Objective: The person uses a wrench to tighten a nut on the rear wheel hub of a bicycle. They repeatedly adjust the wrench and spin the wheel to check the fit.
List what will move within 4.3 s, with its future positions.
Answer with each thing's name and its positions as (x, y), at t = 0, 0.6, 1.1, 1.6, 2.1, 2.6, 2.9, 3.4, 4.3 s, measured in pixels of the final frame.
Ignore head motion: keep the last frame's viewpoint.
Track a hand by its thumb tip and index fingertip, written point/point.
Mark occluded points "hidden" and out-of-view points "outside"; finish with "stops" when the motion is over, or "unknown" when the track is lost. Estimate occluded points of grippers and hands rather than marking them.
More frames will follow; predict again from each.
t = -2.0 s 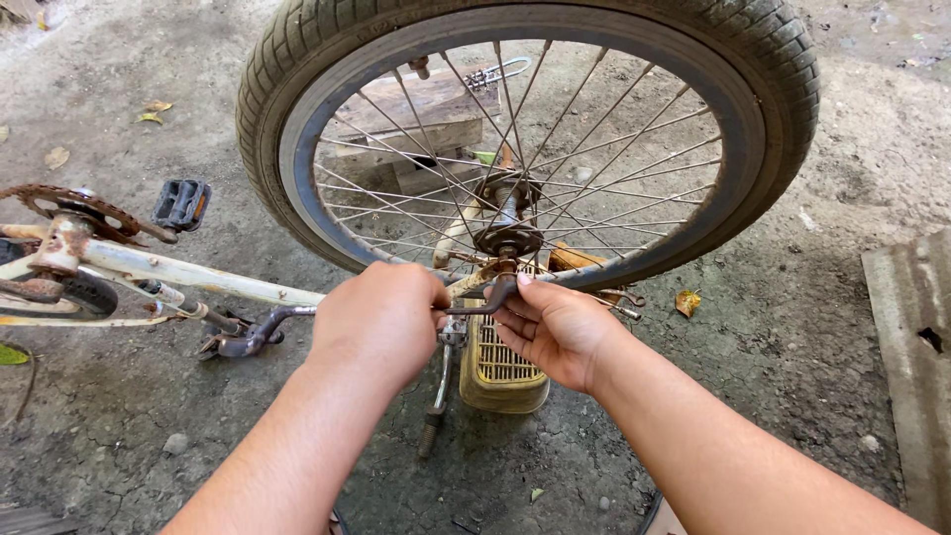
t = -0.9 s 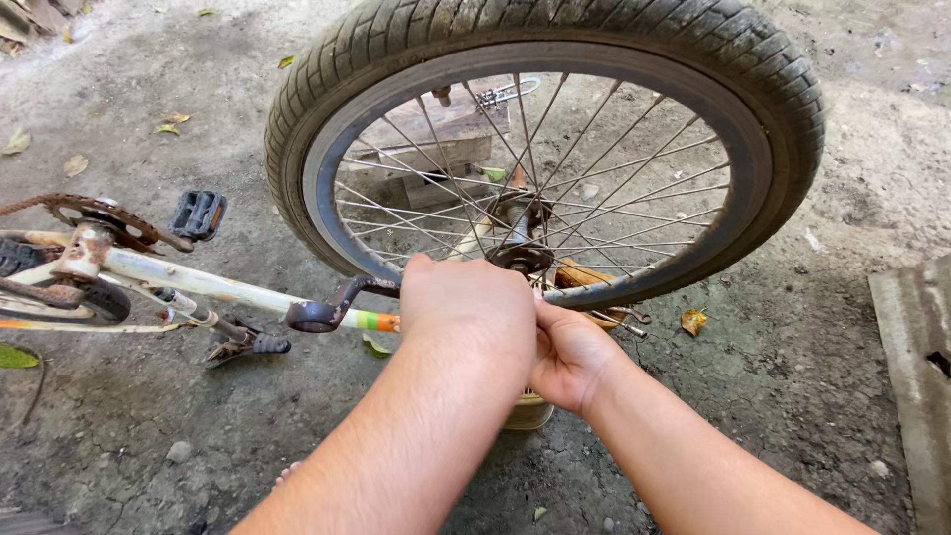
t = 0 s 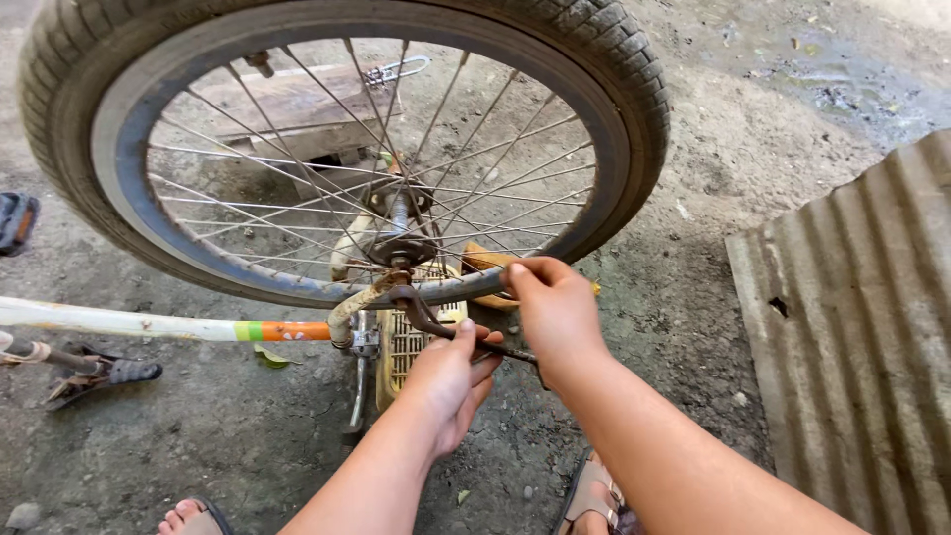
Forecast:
dark metal offset wrench: (490, 348) (533, 295) (358, 277) (317, 350) (382, 374) (273, 373) (243, 343) (234, 323) (406, 343)
left hand: (469, 323)/(495, 331) (446, 285)/(497, 289) (365, 283)/(385, 278) (326, 336)/(354, 327) (359, 366)/(380, 354) (350, 358)/(348, 351) (339, 341)/(336, 325) (334, 335)/(346, 324) (414, 346)/(425, 316)
right hand: (519, 269)/(509, 271) (651, 336)/(613, 332) (470, 278)/(440, 291) (411, 284)/(403, 296) (399, 349)/(394, 345) (417, 299)/(398, 303) (415, 285)/(394, 292) (415, 276)/(393, 297) (426, 286)/(413, 296)

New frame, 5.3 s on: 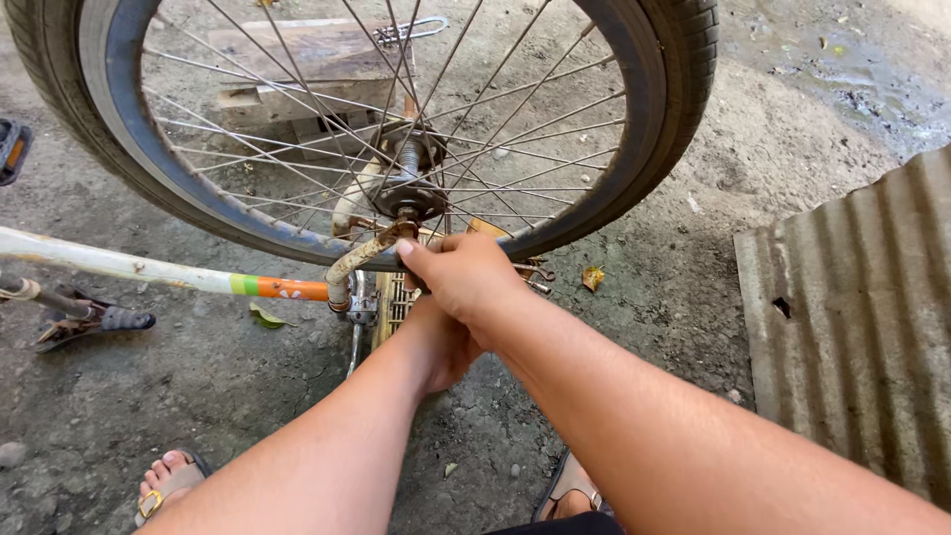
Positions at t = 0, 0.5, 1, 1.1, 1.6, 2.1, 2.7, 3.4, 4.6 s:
dark metal offset wrench: (423, 294) (291, 314) (270, 289) (265, 295) (262, 286) (266, 271) (418, 293) (411, 310) (266, 310)
left hand: (476, 284)/(490, 294) (328, 337)/(331, 314) (327, 301)/(331, 301) (329, 307)/(332, 301) (336, 293)/(314, 292) (336, 286)/(317, 284) (457, 294)/(461, 299) (434, 317)/(445, 316) (366, 303)/(334, 315)
right hand: (403, 250)/(411, 281) (436, 243)/(406, 253) (427, 227)/(399, 243) (426, 228)/(398, 247) (430, 225)/(403, 254) (431, 224)/(407, 255) (388, 232)/(395, 252) (400, 242)/(403, 253) (436, 256)/(424, 264)

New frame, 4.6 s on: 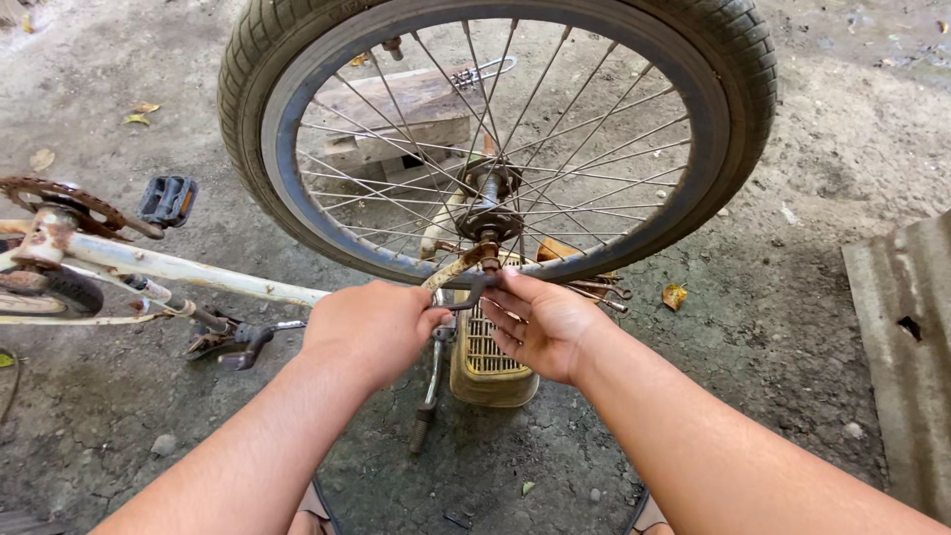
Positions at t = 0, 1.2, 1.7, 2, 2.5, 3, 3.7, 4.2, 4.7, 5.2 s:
dark metal offset wrench: (364, 317) (465, 304) (491, 337) (416, 341) (364, 295) (353, 262) (505, 304) (561, 291) (562, 423) (363, 326)
left hand: (448, 313)/(420, 324) (485, 319)/(477, 323) (489, 364)/(492, 352) (446, 338)/(452, 325) (401, 313)/(422, 304) (414, 290)/(432, 279) (509, 303)/(519, 309) (559, 276)/(571, 275) (582, 406)/(593, 408) (443, 306)/(434, 309)
right hand: (510, 272)/(499, 280) (469, 256)/(487, 251) (497, 299)/(514, 284) (514, 275)/(500, 277) (507, 270)/(487, 264) (503, 249)/(485, 256) (535, 244)/(522, 253) (578, 258)/(567, 260) (579, 357)/(559, 384) (505, 246)/(477, 267)

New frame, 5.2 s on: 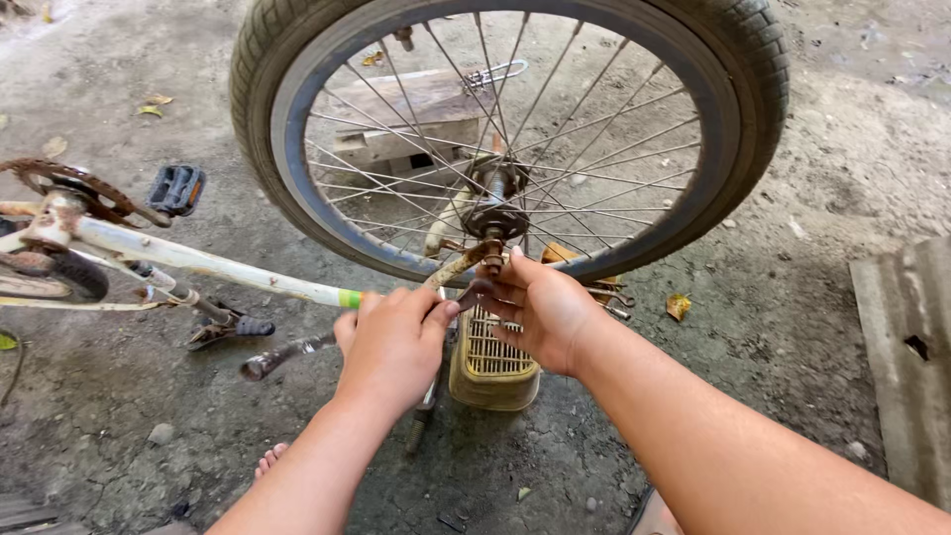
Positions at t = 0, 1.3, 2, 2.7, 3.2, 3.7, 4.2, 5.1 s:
dark metal offset wrench: (371, 327) (434, 310) (501, 320) (379, 289) (376, 260) (406, 311) (478, 322) (400, 302)
left hand: (452, 310)/(443, 313) (475, 313)/(469, 308) (489, 329)/(490, 328) (430, 299)/(428, 300) (414, 275)/(422, 273) (428, 318)/(433, 312) (475, 337)/(476, 328) (440, 309)/(443, 304)
right hand: (516, 252)/(487, 273) (525, 261)/(510, 269) (514, 279)/(500, 292) (519, 275)/(499, 280) (515, 258)/(495, 265) (523, 276)/(512, 284) (484, 260)/(471, 276) (527, 258)/(503, 270)

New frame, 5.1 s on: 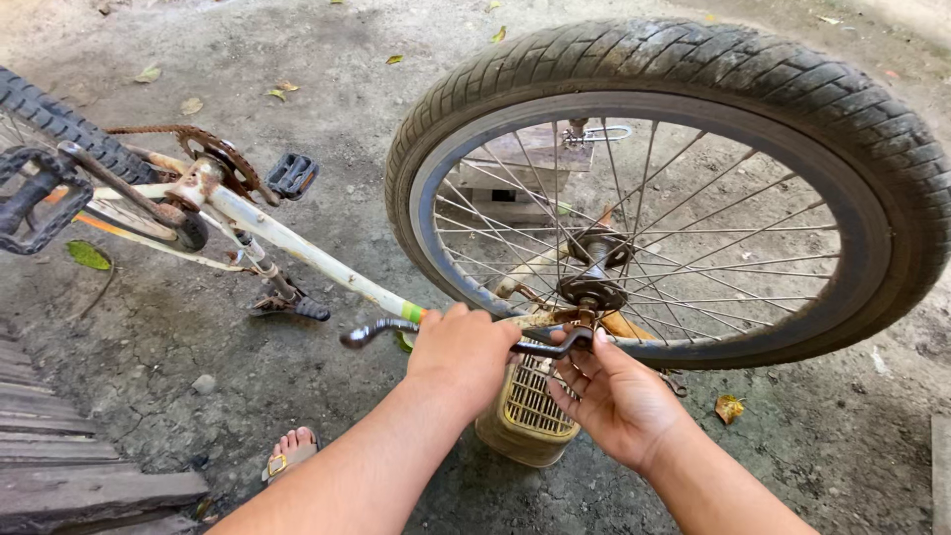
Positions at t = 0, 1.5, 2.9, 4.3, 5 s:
dark metal offset wrench: (468, 337) (484, 343) (462, 365) (478, 359) (489, 439)
left hand: (507, 357)/(508, 352) (499, 355)/(500, 358) (484, 379)/(498, 358) (485, 365)/(495, 360) (501, 448)/(496, 440)
right hand: (600, 330)/(574, 335) (588, 319)/(570, 331) (584, 341)/(562, 343) (575, 330)/(569, 335) (533, 393)/(561, 377)

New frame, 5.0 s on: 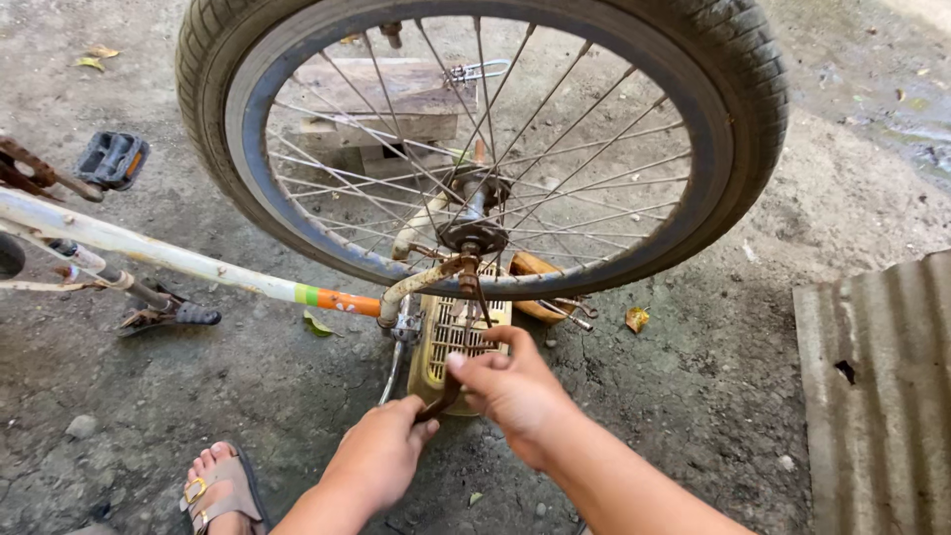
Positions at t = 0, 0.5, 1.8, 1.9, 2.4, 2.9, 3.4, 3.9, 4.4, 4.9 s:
dark metal offset wrench: (421, 415) (361, 339) (455, 339) (455, 342) (429, 367) (363, 347) (369, 319) (459, 328) (462, 338) (424, 382)
left hand: (436, 420)/(431, 413) (398, 346)/(399, 330) (464, 343)/(455, 343) (467, 346)/(459, 343) (426, 379)/(426, 368) (409, 349)/(414, 333) (400, 325)/(401, 321) (471, 365)/(479, 345) (448, 366)/(467, 349) (426, 392)/(427, 387)
right hand: (452, 358)/(480, 334) (489, 300)/(482, 296) (464, 291)/(476, 299) (466, 292)/(478, 303) (456, 336)/(476, 351) (491, 298)/(480, 301) (479, 282)/(472, 289) (470, 281)/(465, 301) (478, 290)/(465, 304) (488, 328)/(462, 334)

